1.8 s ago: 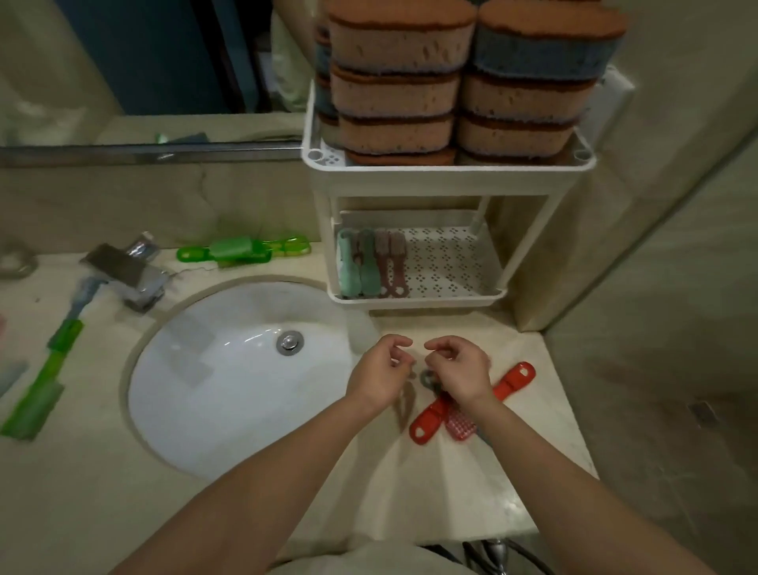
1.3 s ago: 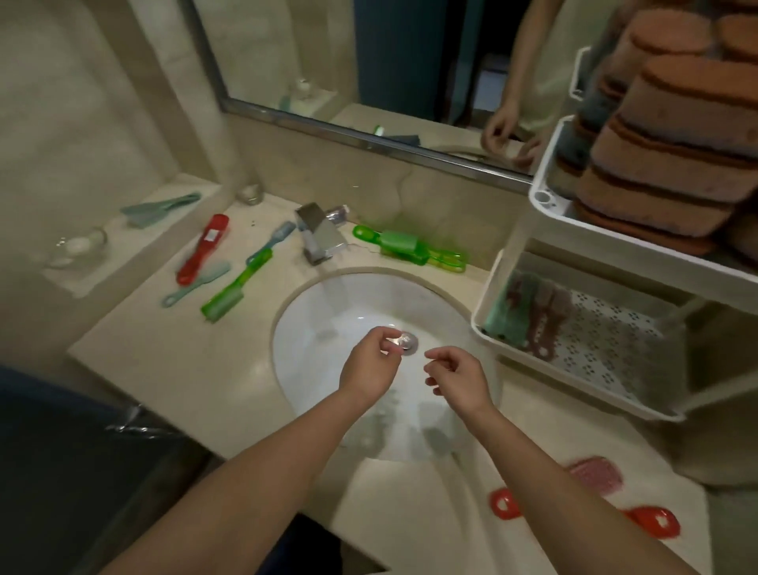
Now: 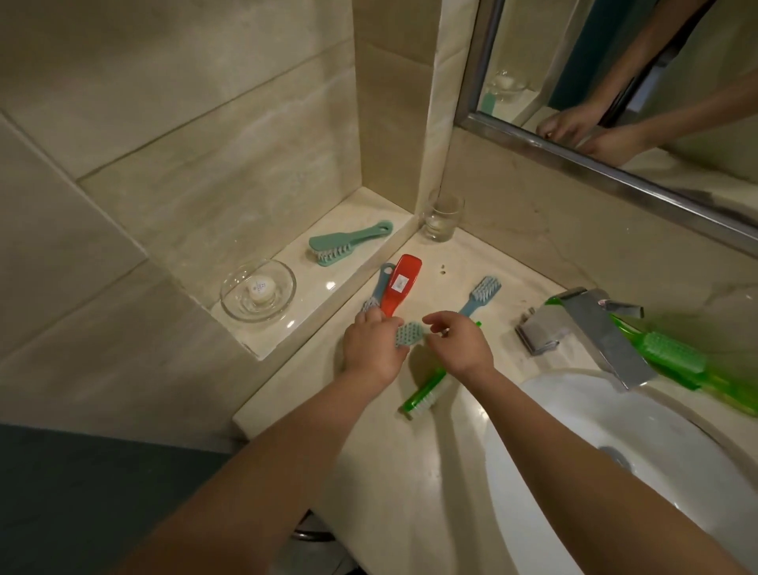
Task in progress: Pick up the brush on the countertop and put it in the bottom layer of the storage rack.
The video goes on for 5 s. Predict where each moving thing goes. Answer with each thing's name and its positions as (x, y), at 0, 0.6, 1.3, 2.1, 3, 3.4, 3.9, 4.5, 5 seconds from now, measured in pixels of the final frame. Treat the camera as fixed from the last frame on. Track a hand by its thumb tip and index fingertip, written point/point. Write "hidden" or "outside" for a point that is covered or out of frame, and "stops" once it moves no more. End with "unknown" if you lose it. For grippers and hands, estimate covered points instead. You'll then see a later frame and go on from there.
light green scrub brush: (403, 336) (392, 350) (376, 354) (316, 275) (455, 332) (625, 432) outside outside outside
dark sage green scrub brush: (349, 237) (349, 237) (349, 237) (350, 236) (541, 371) (738, 540) outside outside outside
left hand: (409, 340)/(398, 312) (402, 346)/(399, 326) (396, 356)/(398, 328) (328, 265)/(318, 258) (479, 325)/(469, 331) (669, 438)/(653, 448) outside outside outside
right hand: (430, 329)/(424, 316) (431, 295)/(419, 287) (436, 306)/(422, 298) (336, 253)/(326, 222) (526, 334)/(518, 354) (718, 477)/(712, 498) outside outside outside

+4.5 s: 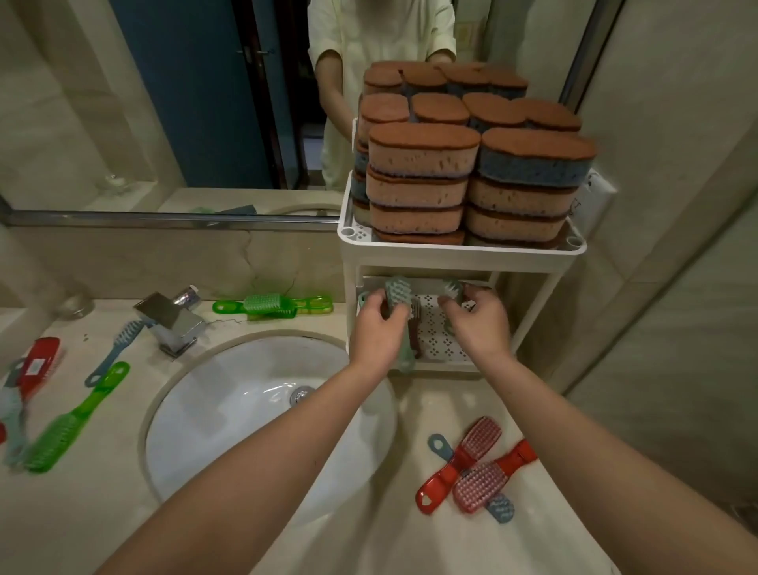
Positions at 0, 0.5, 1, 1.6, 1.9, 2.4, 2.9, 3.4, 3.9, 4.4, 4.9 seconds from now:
dark sage green scrub brush: (457, 296) (441, 303) (436, 311) (416, 321) (416, 324) (417, 321) stops
red scrub brush: (458, 464) (458, 464) (458, 464) (458, 464) (458, 464) (458, 464) (458, 464) (460, 457) (468, 439) (432, 342) (441, 324)
red scrub brush: (500, 472) (500, 472) (500, 472) (500, 472) (500, 472) (500, 472) (500, 472) (501, 474) (503, 469) (486, 371) (471, 332)
left hand: (402, 302)/(402, 292) (399, 302)/(407, 299) (410, 319)/(415, 315) (404, 325)/(408, 316) (401, 334)/(402, 312) (409, 337)/(405, 311) (448, 391)/(458, 368) (470, 465)/(457, 437) (462, 435)/(460, 430) (433, 343)/(433, 331) (446, 317)/(446, 312)
right hand: (442, 294)/(451, 289) (453, 307)/(436, 304) (432, 325)/(433, 320) (422, 327)/(417, 334) (428, 330)/(418, 332) (434, 331)/(424, 333) (482, 373)/(474, 362) (505, 476)/(483, 453) (495, 472)/(482, 459) (488, 377)/(486, 356) (474, 321)/(463, 316)

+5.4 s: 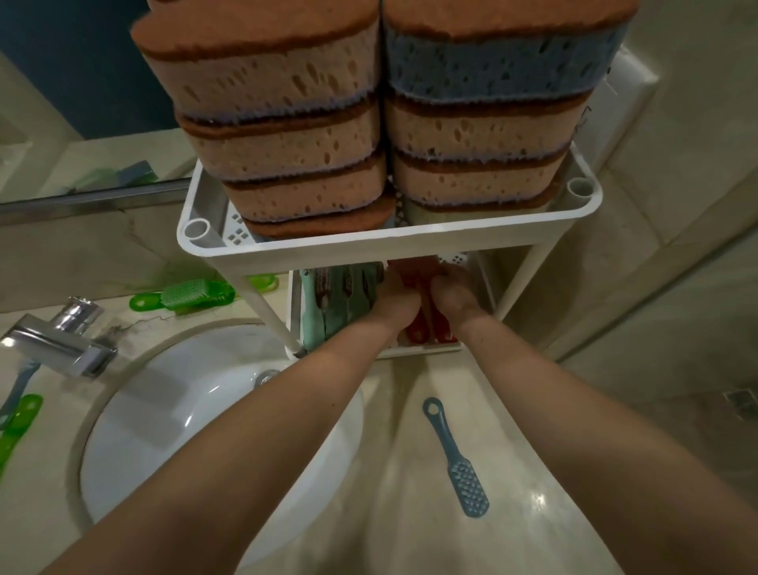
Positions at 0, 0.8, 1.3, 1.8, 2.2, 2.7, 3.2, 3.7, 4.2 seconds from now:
red scrub brush: (413, 302) (401, 297) stops
red scrub brush: (438, 302) (427, 291) stops
red scrub brush with label: outside outside outside outside outside outside outside outside (25, 449)
bright green translucent brush: (17, 427) (17, 427) (17, 427) (17, 427) (17, 427) (7, 468) (28, 444) (3, 409) (79, 398)
left hand: (412, 288)/(412, 273) (391, 325)/(407, 303) (241, 395)/(255, 378) (119, 406)/(125, 392) outside outside outside outside outside/(5, 391)
right hand: (437, 280)/(419, 278) (422, 305)/(407, 298) (297, 383)/(269, 393) (168, 389)/(139, 392) (31, 432)/outside outside outside outside (39, 403)/(11, 431)

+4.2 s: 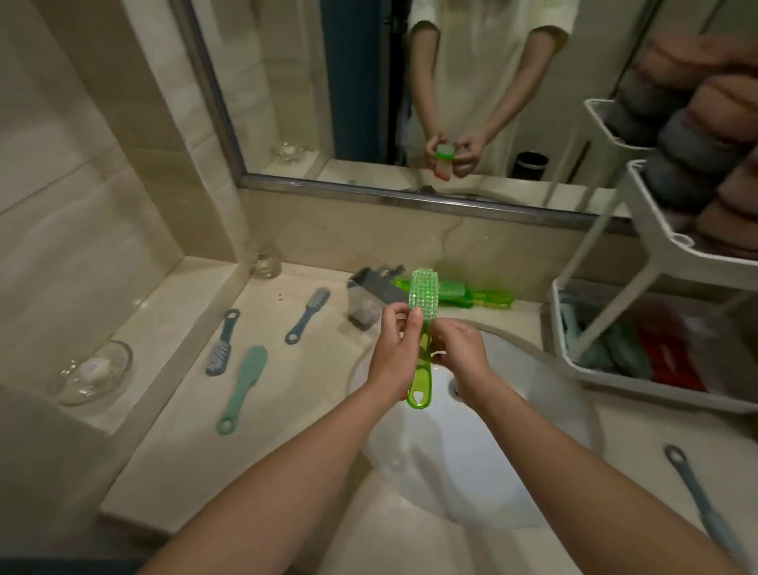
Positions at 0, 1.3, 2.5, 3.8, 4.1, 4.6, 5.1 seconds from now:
red scrub brush with label: (415, 356) (750, 398) (726, 347) (719, 355) stops
bright green translucent brush: (422, 336) (701, 392) (662, 359) (681, 341) (669, 340) stops
left hand: (420, 308)/(418, 310) (706, 350)/(728, 372) (674, 322)/(667, 329) (693, 353)/(716, 340) (683, 353)/(716, 353) (649, 372)/(682, 365) (506, 349)/(523, 333)
right hand: (427, 327)/(429, 337) (733, 391)/(748, 376) (724, 332)/(703, 330) (693, 362)/(689, 347) (677, 367)/(668, 361) (701, 373)/(693, 365) (551, 353)/(536, 335)

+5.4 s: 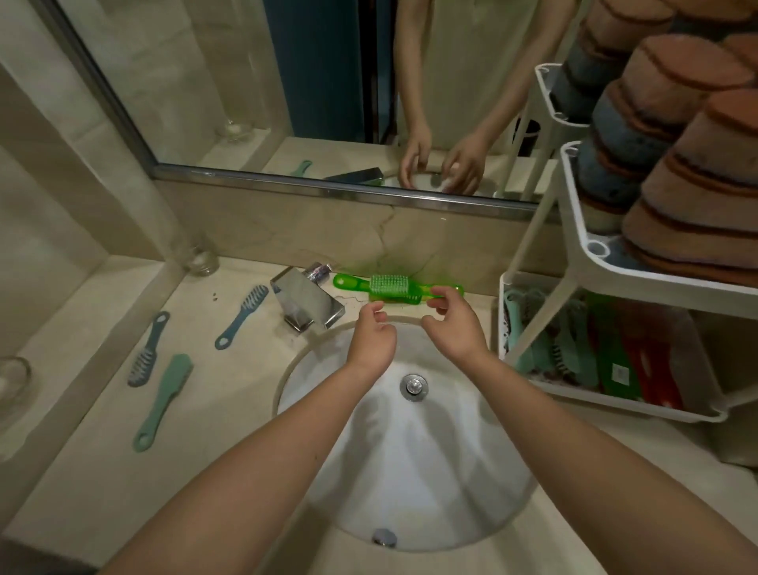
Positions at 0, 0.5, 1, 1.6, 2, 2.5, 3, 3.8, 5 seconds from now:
bright green translucent brush: (378, 287) (378, 287) (372, 289) (407, 334) (457, 399) (562, 477) (647, 416) (655, 361) (656, 349)
lime green translucent brush: (429, 292) (429, 292) (429, 315) (432, 381) (507, 445) (634, 473) (745, 409) (716, 353) (694, 354)
left hand: (384, 327)/(381, 304) (379, 311)/(368, 275) (374, 314)/(369, 283) (404, 327)/(418, 328) (457, 389)/(455, 383) (559, 453)/(564, 460) (648, 390)/(622, 376) (638, 342)/(646, 325) (637, 360)/(643, 341)
right hand: (424, 319)/(431, 292) (402, 296)/(410, 262) (394, 307)/(398, 285) (408, 346)/(411, 345) (478, 401)/(481, 402) (617, 415)/(623, 436) (734, 397)/outside (722, 381)/(725, 350) (643, 400)/(660, 357)

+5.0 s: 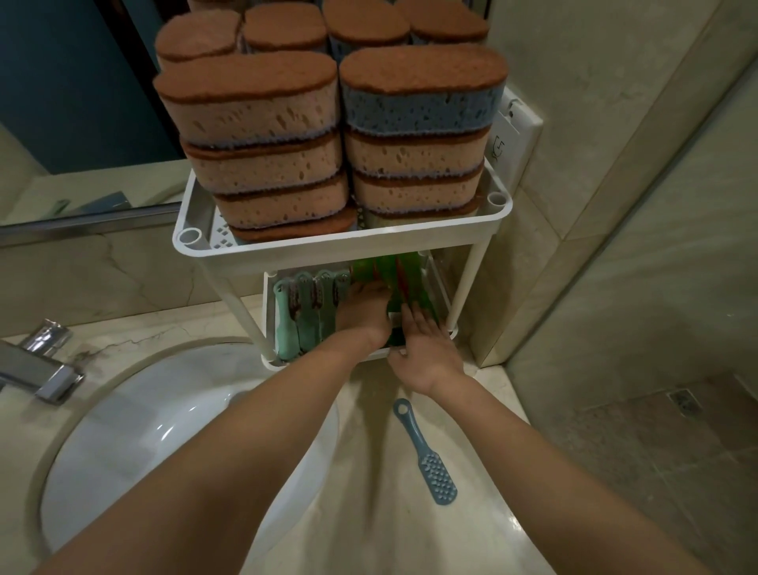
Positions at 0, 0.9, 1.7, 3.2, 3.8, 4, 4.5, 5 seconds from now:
mint green scrub brush: outside outside outside outside outside outside (19, 505) (220, 444)
blue scrub brush: outside outside outside outside outside outside (48, 503) (260, 460)
left hand: (387, 310)/(392, 291) (285, 398)/(296, 368) outside outside outside outside outside (162, 410)/(191, 395)
right hand: (393, 344)/(403, 301) (325, 387)/(314, 368) outside outside outside outside outside (212, 436)/(214, 426)

